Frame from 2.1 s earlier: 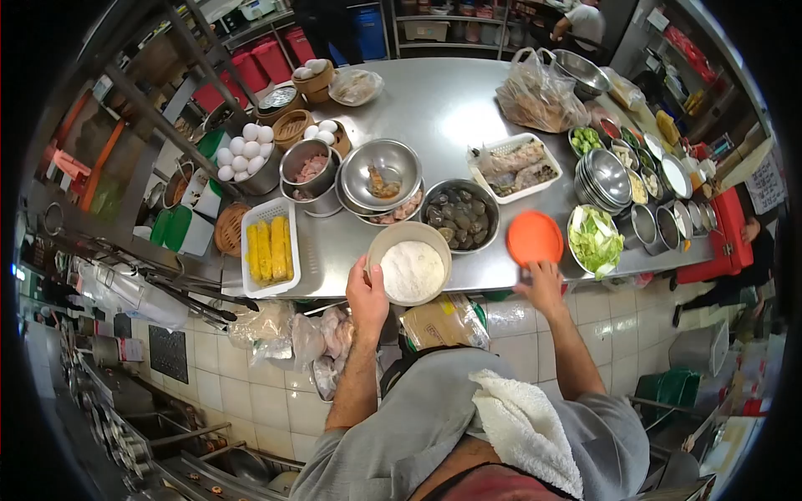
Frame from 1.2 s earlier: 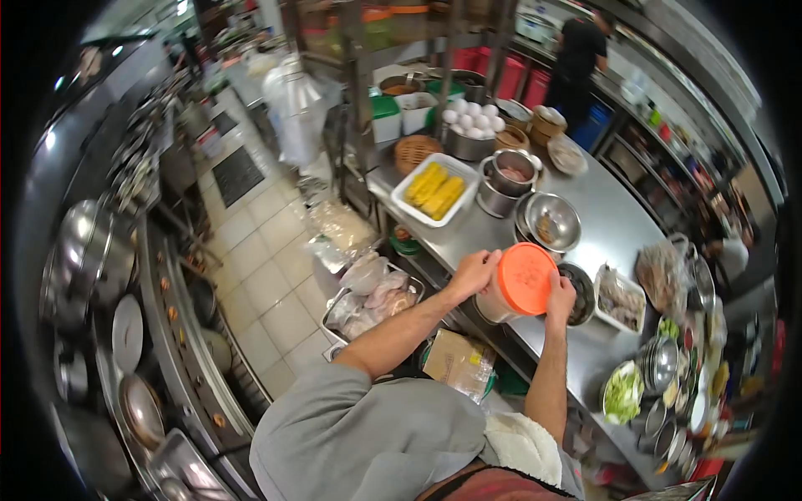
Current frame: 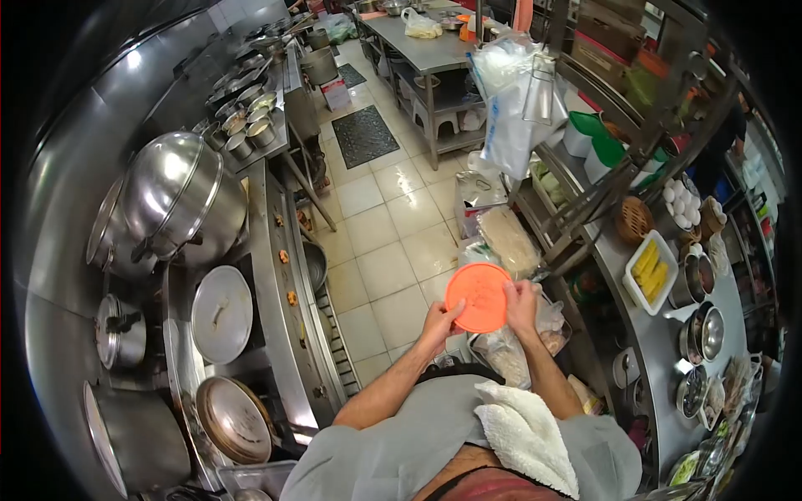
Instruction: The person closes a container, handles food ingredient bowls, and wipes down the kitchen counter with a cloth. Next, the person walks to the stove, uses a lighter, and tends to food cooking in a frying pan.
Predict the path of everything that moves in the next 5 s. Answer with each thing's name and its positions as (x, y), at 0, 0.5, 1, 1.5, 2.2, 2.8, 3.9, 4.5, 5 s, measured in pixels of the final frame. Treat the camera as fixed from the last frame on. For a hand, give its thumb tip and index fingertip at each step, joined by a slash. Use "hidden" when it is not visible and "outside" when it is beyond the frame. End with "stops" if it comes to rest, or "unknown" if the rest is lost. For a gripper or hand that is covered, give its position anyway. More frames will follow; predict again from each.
translucent plastic flour container: (474, 313) (413, 173) (388, 93) (413, 73) (442, 84) (438, 86) hidden hidden hidden
round orange lid: (480, 297) (415, 176) (390, 93) (412, 68) (428, 72) (442, 76) hidden hidden hidden
left hand: (463, 298)/(460, 303) (401, 191)/(398, 199) (379, 114)/(380, 118) (414, 79)/(413, 87) (429, 92)/(430, 100) (456, 158)/(454, 166) (520, 361)/(521, 354) (527, 415)/(526, 409) (584, 453)/(582, 448)
right hand: (508, 279)/(512, 286) (434, 189)/(439, 198) (489, 183)/(490, 188) (420, 193)/(417, 195) (382, 190)/(380, 195) (366, 266)/(366, 270) outside outside outside

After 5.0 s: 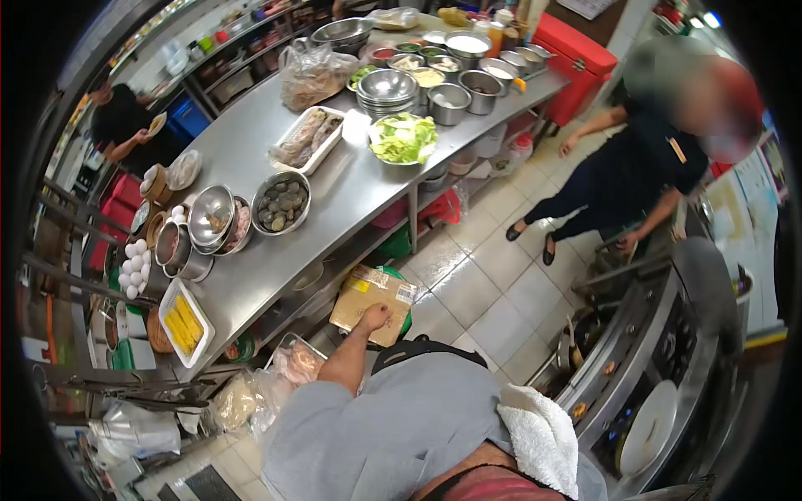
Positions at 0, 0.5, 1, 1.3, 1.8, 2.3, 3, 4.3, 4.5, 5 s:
steel bowl of clams: (281, 203) (281, 203) (281, 203) (281, 203) (281, 203) (279, 196) (278, 170) (312, 228) (334, 283) (368, 443)
white tray of seafood: (307, 139) (307, 139) (307, 139) (305, 140) (285, 125) stops
bowl of lettuce: (402, 139) (402, 139) (402, 139) (402, 139) (398, 140) (388, 141) (378, 141) stops
left hand: (392, 310)/(388, 310) (412, 254)/(412, 257) (334, 159)/(336, 165) (306, 149)/(309, 149) (304, 154)/(290, 159) (289, 211)/(284, 224) (290, 178)/(286, 193) (308, 254)/(308, 251) (338, 318)/(335, 309) (385, 468)/(382, 456)
right hand: (511, 387)/(509, 391) (530, 243)/(527, 241) (476, 178)/(471, 176) (463, 142)/(458, 143) (429, 131)/(427, 132) (419, 132)/(421, 131) (408, 133)/(410, 133) (419, 165)/(423, 169) (412, 190)/(417, 194) (343, 365)/(352, 362)

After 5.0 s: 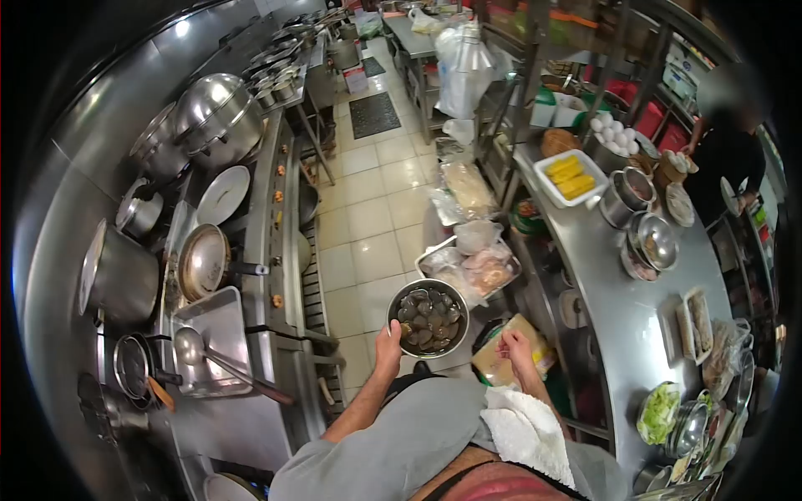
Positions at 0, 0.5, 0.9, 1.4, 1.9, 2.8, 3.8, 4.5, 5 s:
steel bowl of clams: (427, 318) (340, 233) (324, 161) (337, 99) (370, 67) (402, 63) hidden (396, 63) (355, 75)
left hand: (394, 319)/(404, 320) (318, 246)/(327, 247) (306, 176)/(314, 178) (327, 117)/(333, 121) (360, 81)/(365, 86) (395, 69)/(396, 74) (414, 76)/(417, 78) (390, 75)/(392, 77) (353, 91)/(352, 93)
right hand: (506, 329)/(503, 336) (462, 283)/(466, 287) (432, 209)/(435, 217) (359, 104)/(358, 112) (393, 75)/(390, 81) (437, 67)/(439, 71) (445, 67)/(447, 70) (426, 47)/(429, 48) (405, 49)/(408, 48)

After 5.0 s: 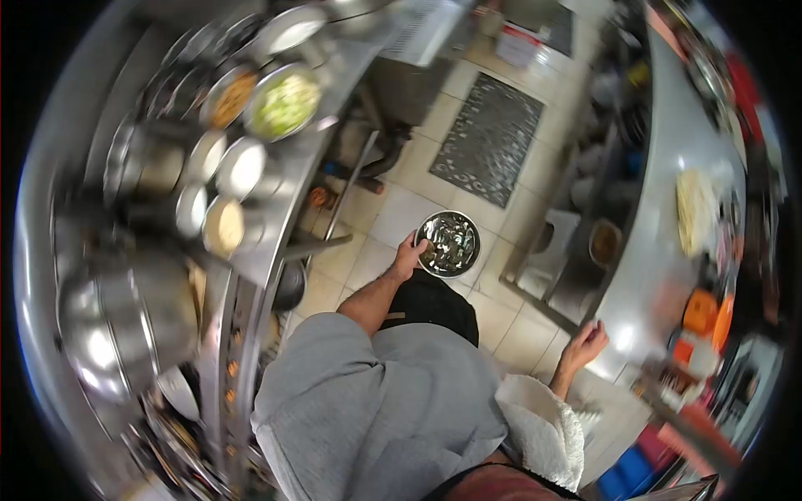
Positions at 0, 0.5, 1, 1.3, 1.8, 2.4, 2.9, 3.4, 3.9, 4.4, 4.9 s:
steel bowl of clams: (446, 243) (354, 355) (308, 439) (296, 463) (278, 463) (273, 389) (262, 362) (258, 427) hidden hidden hidden
left hand: (427, 239)/(426, 227) (358, 334)/(353, 322) (318, 430)/(314, 423) (309, 458)/(307, 453) (303, 454)/(311, 453) (326, 415)/(335, 417) (330, 419)/(338, 422) (330, 438)/(342, 433) (360, 473)/(369, 468) (324, 491)/(332, 488) outside
right hand: (591, 320)/(599, 317) (424, 305)/(430, 277) (316, 404)/(313, 394) (294, 434)/(293, 430) (284, 426)/(285, 426) (283, 376)/(282, 373) (270, 358)/(271, 355) (322, 437)/(323, 435) outside outside outside

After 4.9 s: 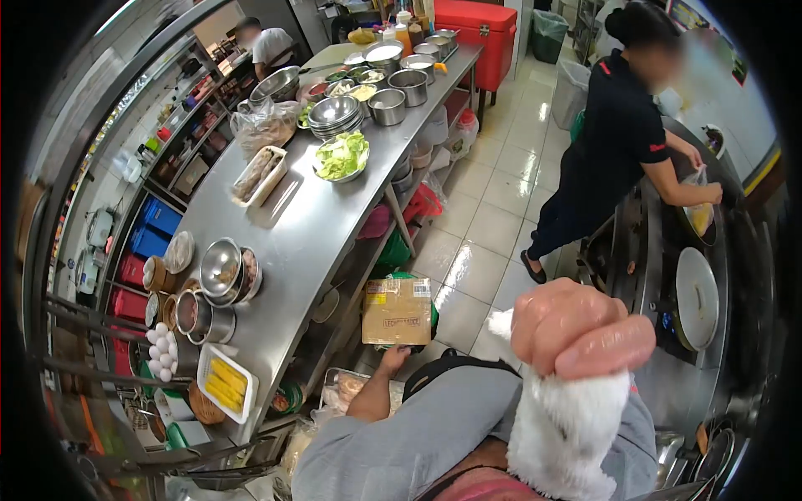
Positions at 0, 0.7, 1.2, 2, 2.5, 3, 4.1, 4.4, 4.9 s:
left hand: (408, 348)/(402, 344) (437, 256)/(431, 261) (457, 137)/(455, 140) outside outside outside outside outside/(447, 0) (434, 2)/(437, 5)
right hand: (548, 406)/(558, 370) (517, 29)/(529, 31) outside outside outside outside outside outside outside

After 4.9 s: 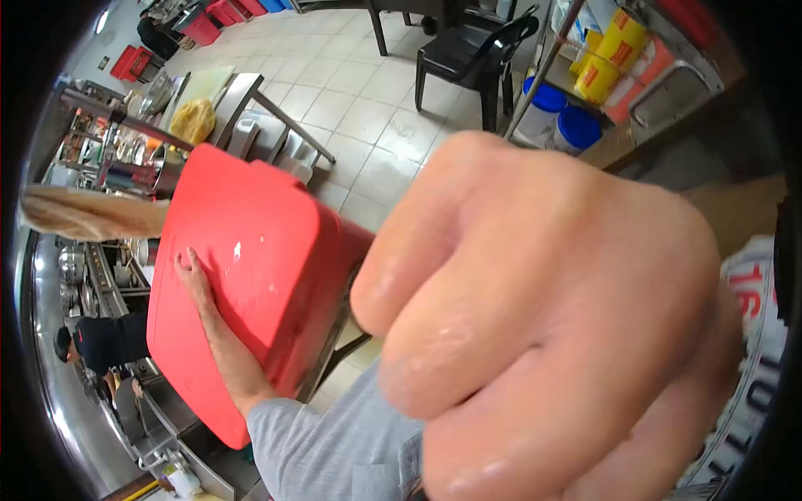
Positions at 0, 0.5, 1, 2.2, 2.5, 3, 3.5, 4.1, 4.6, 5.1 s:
left hand: (190, 245)/(178, 251) (180, 189)/(166, 203) (180, 184)/(168, 209) (189, 65)/(179, 75) (206, 45)/(196, 54) (217, 31)/(208, 40) (206, 47)/(199, 55) (183, 55)/(181, 59) (188, 50)/(188, 55) (178, 67)/(178, 69)
right hand: (482, 389)/(543, 390) outside outside outside outside outside outside (250, 43)/(252, 45) (185, 58)/(177, 64) (172, 81)/(164, 85)

